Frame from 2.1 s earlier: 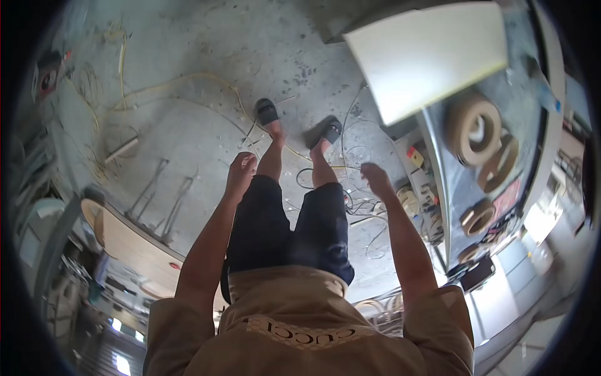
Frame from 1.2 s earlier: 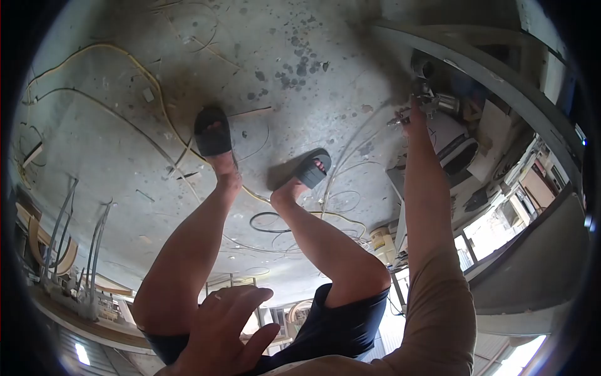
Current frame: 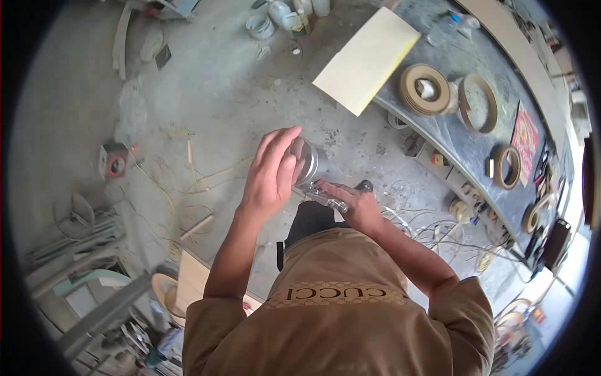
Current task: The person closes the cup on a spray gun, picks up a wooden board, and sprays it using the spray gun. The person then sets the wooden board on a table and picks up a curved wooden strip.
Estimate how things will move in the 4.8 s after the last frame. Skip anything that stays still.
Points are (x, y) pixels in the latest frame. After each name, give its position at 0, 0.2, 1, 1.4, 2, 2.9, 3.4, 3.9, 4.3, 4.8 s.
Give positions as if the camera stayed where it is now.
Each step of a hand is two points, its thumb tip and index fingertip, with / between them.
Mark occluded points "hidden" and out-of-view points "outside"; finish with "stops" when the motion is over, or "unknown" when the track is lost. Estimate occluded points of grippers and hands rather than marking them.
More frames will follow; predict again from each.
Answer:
metal spray gun with cup: (316, 186) (386, 221) (394, 261) (400, 257) (431, 274) (409, 308) (391, 333) (373, 355) (361, 349) (361, 331)
round metal cup lid: (298, 161) (422, 227) (413, 297) (467, 304) (461, 292) (422, 357) (388, 366) (362, 370) (370, 341) (362, 337)
translucent air hose: (399, 221) (418, 227) (431, 248) (432, 250) (438, 246) hidden hidden hidden hidden hidden
left hand: (309, 169)/(299, 129) (362, 209)/(351, 157) (362, 283)/(386, 208) (403, 264)/(409, 217) (401, 262)/(414, 226) (411, 267)/(371, 227) (411, 271)/(389, 249) (415, 283)/(394, 258) (410, 280)/(393, 249) (423, 272)/(394, 249)
right hand: (341, 208)/(323, 184) (367, 226)/(351, 201) (391, 251)/(379, 235) (388, 251)/(377, 233) (392, 253)/(382, 240) (394, 253)/(384, 243) (449, 298)/(456, 274) (427, 311)/(379, 317) (433, 283)/(378, 296) (409, 296)/(377, 284)

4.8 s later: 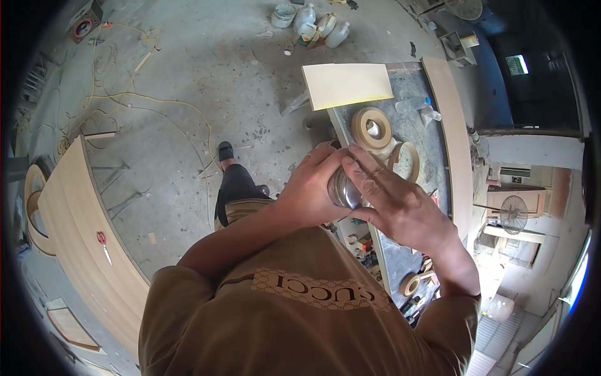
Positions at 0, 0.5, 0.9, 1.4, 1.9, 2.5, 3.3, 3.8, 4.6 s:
metal spray gun with cup: (338, 193) (345, 188) (349, 194) (348, 196) (343, 194) (350, 197) (366, 192) (304, 185) (104, 143)
round metal cup lid: (349, 187) (360, 184) (365, 188) (365, 191) (356, 186) (361, 169) (389, 222) (324, 235) (51, 168)
translucent air hose: hidden hidden hidden hidden hidden hidden (351, 158) (269, 125) (230, 99)
left hand: (361, 206)/(354, 157) (353, 198)/(359, 156) (354, 202)/(364, 164) (352, 202)/(365, 164) (344, 202)/(354, 161) (369, 190)/(388, 141) (345, 55)/(344, 55) (357, 55)/(357, 58) (335, 66)/(346, 85)
right hand: (356, 212)/(349, 162) (353, 210)/(372, 165) (360, 216)/(372, 171) (364, 212)/(374, 170) (354, 211)/(361, 168) (320, 224)/(334, 184) (347, 174)/(355, 181) (293, 153)/(302, 174) (123, 120)/(117, 154)

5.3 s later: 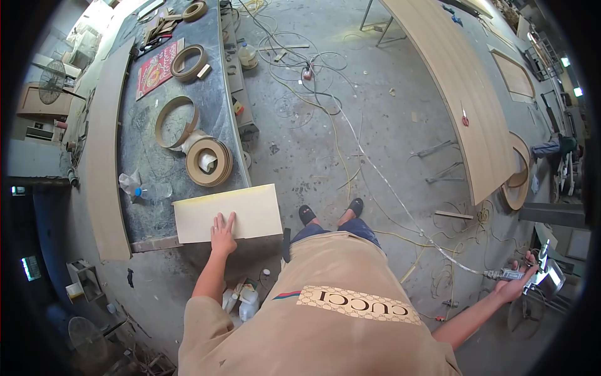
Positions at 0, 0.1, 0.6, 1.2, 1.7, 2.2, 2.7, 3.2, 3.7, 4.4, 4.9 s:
metal spray gun with cup: (543, 273) (544, 272) (546, 323) (524, 318) (524, 213) (524, 188) (524, 178) (515, 168) (481, 117) (440, 39) outside
round metal cup lid: (556, 276) (557, 276) (545, 298) (531, 320) (540, 210) (545, 185) (545, 172) (532, 159) (503, 99) (454, 18) outside
rectangular wooden board with yellow edge: (228, 213) (228, 213) (228, 213) (228, 213) (228, 213) (228, 213) (228, 213) (228, 213) (229, 217) (221, 210) (234, 139)
translucent air hose: (399, 202) (398, 205) (412, 200) (406, 32) (529, 209) (501, 204) (418, 213) (430, 202) (449, 185) (428, 107) (400, 23)
left hand: (230, 239)/(231, 213) (232, 233)/(230, 211) (378, 156)/(377, 175) outside unknown

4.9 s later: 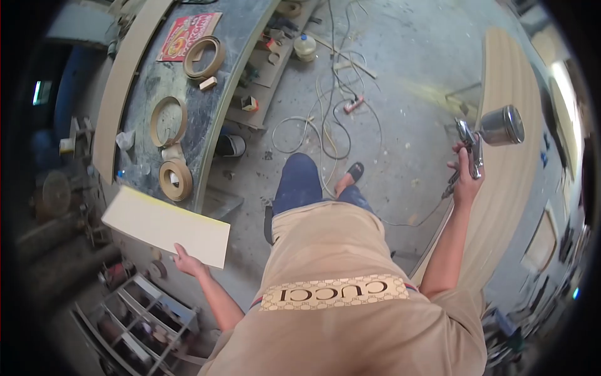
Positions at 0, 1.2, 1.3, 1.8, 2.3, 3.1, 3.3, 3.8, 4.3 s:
metal spray gun with cup: (482, 139) (483, 18) (478, 7) outside (328, 1) (201, 291) (200, 330) outside outside
round metal cup lid: (515, 124) (503, 7) outside outside outside (176, 299) (184, 339) outside outside
rectangular wooden board with yellow edge: (167, 226) outside outside hidden (367, 373) outside outside outside outside
translucent air hose: (413, 224) (447, 75) (447, 63) (434, 27) (388, 47) (241, 274) (225, 300) (243, 358) (285, 372)
left hand: (175, 246)/(182, 249) (246, 11)/(245, 14) (247, 17)/(245, 19) (298, 41)/(294, 57) (344, 204)/(345, 211) (349, 351)/(354, 346) (356, 352)/(361, 347) (374, 352)/(374, 344) (376, 358)/(372, 352)
right hand: (462, 150)/(470, 137) (470, 20)/(475, 19) (466, 8)/(470, 7) outside (340, 23)/(332, 25) (215, 291)/(216, 283) (210, 329)/(213, 324) outside outside

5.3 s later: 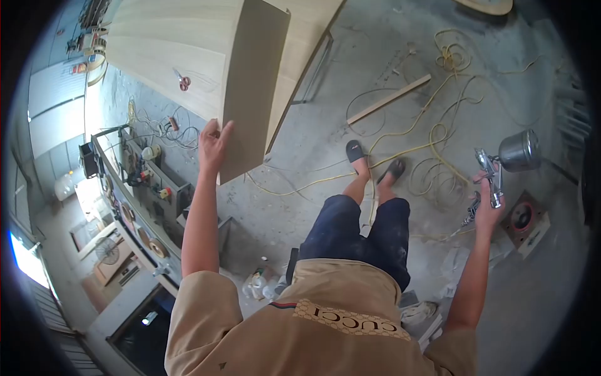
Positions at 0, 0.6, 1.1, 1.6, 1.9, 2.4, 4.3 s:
metal spray gun with cup: (500, 165) (458, 146) (445, 149) (439, 150) (438, 150) (435, 148) (435, 137)
round metal cup lid: (532, 149) (479, 122) (465, 124) (460, 125) (456, 124) (454, 122) (456, 113)
rectangular wooden board with yellow edge: (252, 89) (267, 100) (264, 107) (263, 108) (262, 109) (256, 109) (262, 87)
translucent air hose: (432, 238) (433, 210) (419, 167) (413, 166) (412, 164) (411, 165) (417, 155)
left hand: (233, 124)/(223, 135) (245, 135)/(239, 135) (244, 135)/(240, 135) (245, 135)/(241, 133) (244, 135)/(240, 132) (242, 135)/(237, 132) (252, 122)/(241, 118)
right hand: (485, 179)/(491, 165) (448, 161)/(449, 152) (437, 164)/(436, 156) (432, 165)/(432, 155) (430, 163)/(429, 155) (427, 161)/(428, 151) (429, 153)/(430, 142)

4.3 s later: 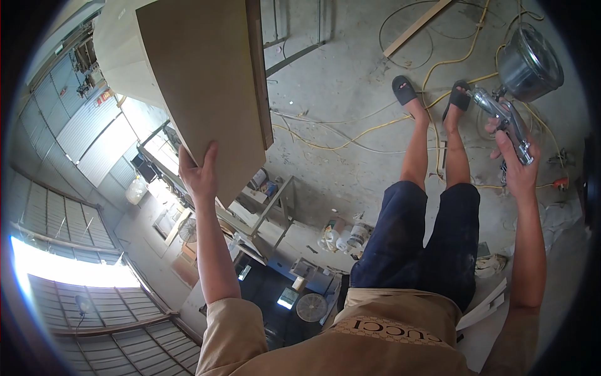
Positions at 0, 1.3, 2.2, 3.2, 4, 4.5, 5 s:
metal spray gun with cup: (509, 99) (480, 122) (433, 110) (364, 129) (401, 111) (379, 143) (370, 168)
round metal cup lid: (541, 55) (505, 66) (450, 36) hidden hidden (385, 79) (361, 107)
rectangular wooden board with yellow edge: (208, 89) (217, 107) (217, 107) (224, 123) stops
translucent air hose: (479, 132) (506, 136) (512, 161) (459, 177) (469, 183) (463, 183) (463, 185)
right hand: (500, 131)/(501, 105) (470, 155)/(468, 129) (426, 151)/(423, 117) (362, 159)/(361, 131) (392, 138)/(397, 105) (379, 175)/(377, 145) (373, 197)/(369, 174)

